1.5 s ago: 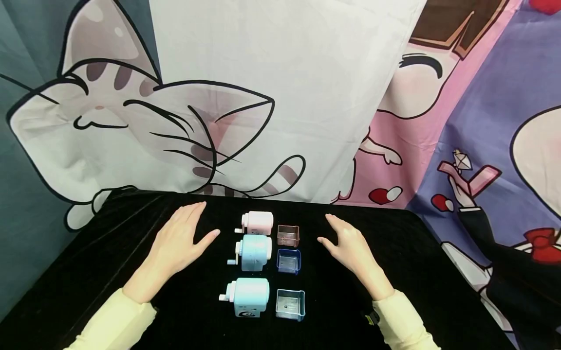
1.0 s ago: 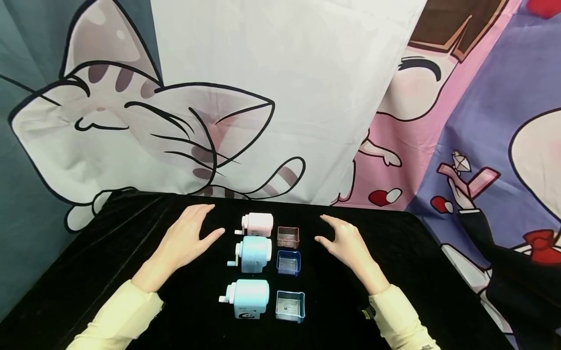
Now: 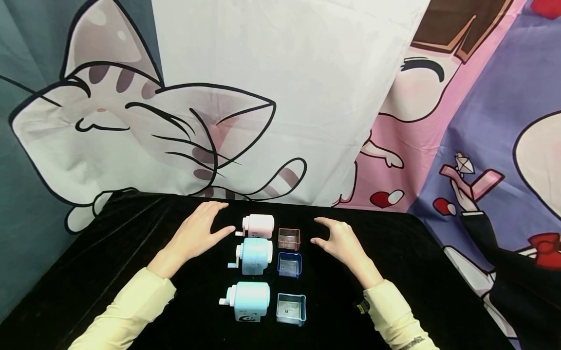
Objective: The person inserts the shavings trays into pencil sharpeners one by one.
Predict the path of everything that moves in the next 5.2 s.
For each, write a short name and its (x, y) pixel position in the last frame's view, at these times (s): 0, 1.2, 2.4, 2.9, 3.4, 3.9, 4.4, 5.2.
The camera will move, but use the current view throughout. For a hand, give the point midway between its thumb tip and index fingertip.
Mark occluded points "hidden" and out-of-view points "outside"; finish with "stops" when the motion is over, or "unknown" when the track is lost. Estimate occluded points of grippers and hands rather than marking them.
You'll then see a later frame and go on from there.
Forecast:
left hand: (229, 217) (242, 221) (249, 221) (254, 221) (257, 223) (259, 224) stops
right hand: (313, 230) (304, 235) (297, 239) (296, 239) (294, 240) stops

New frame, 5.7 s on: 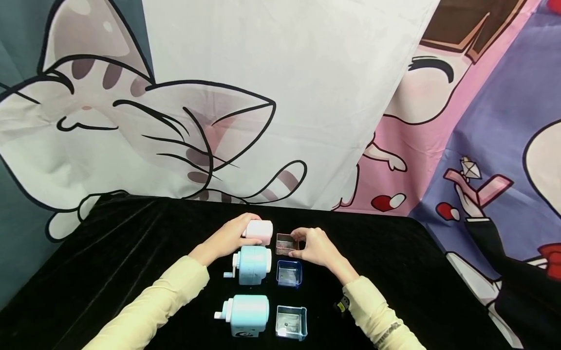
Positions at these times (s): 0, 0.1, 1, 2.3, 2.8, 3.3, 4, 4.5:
pink transparent shavings tray: (288, 244) (286, 244) (280, 243) (275, 241) stops
right hand: (289, 247) (288, 247) (281, 245) (271, 243) stops

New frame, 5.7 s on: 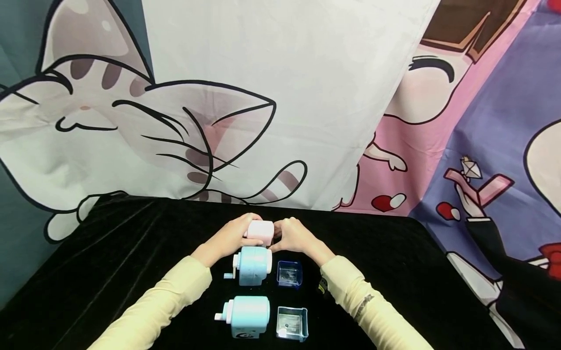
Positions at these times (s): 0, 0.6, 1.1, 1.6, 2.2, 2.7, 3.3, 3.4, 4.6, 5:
left hand: (260, 233) (261, 233) (261, 233) (260, 233) (261, 234) (260, 227) (256, 219) (256, 220) (259, 233) (263, 241)
right hand: (267, 243) (266, 243) (267, 244) (266, 243) (265, 244) (268, 242) (274, 238) (275, 237) (284, 238) (282, 245)

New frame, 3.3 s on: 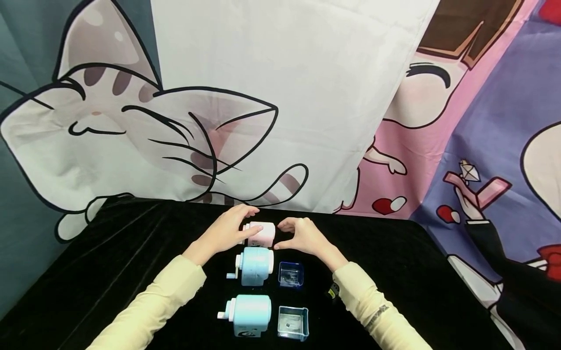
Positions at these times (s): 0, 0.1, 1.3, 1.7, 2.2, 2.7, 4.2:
left hand: (259, 220) (258, 221) (261, 233) (265, 241) (267, 252) (268, 258) (266, 264)
right hand: (276, 238) (277, 238) (286, 239) (283, 245) (284, 260) (288, 272) (292, 278)

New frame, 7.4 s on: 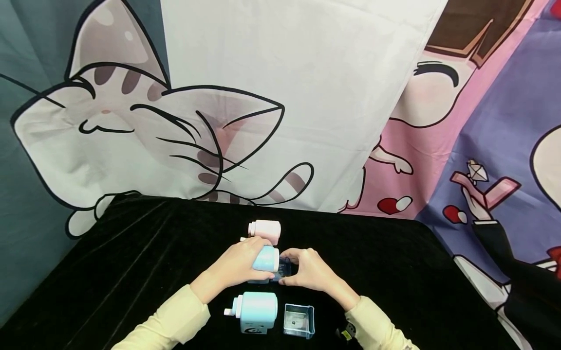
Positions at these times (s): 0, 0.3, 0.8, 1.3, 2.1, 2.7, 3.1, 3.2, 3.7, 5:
right hand: (279, 271) (277, 271) (274, 272) (272, 272) (270, 273) stops

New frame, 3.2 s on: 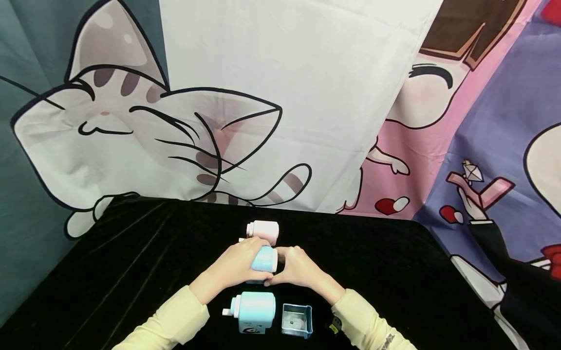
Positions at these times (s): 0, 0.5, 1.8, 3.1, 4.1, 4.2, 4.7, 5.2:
right hand: (264, 274) (264, 274) (265, 275) (264, 275) (268, 272) (268, 271) (271, 270) (277, 268)

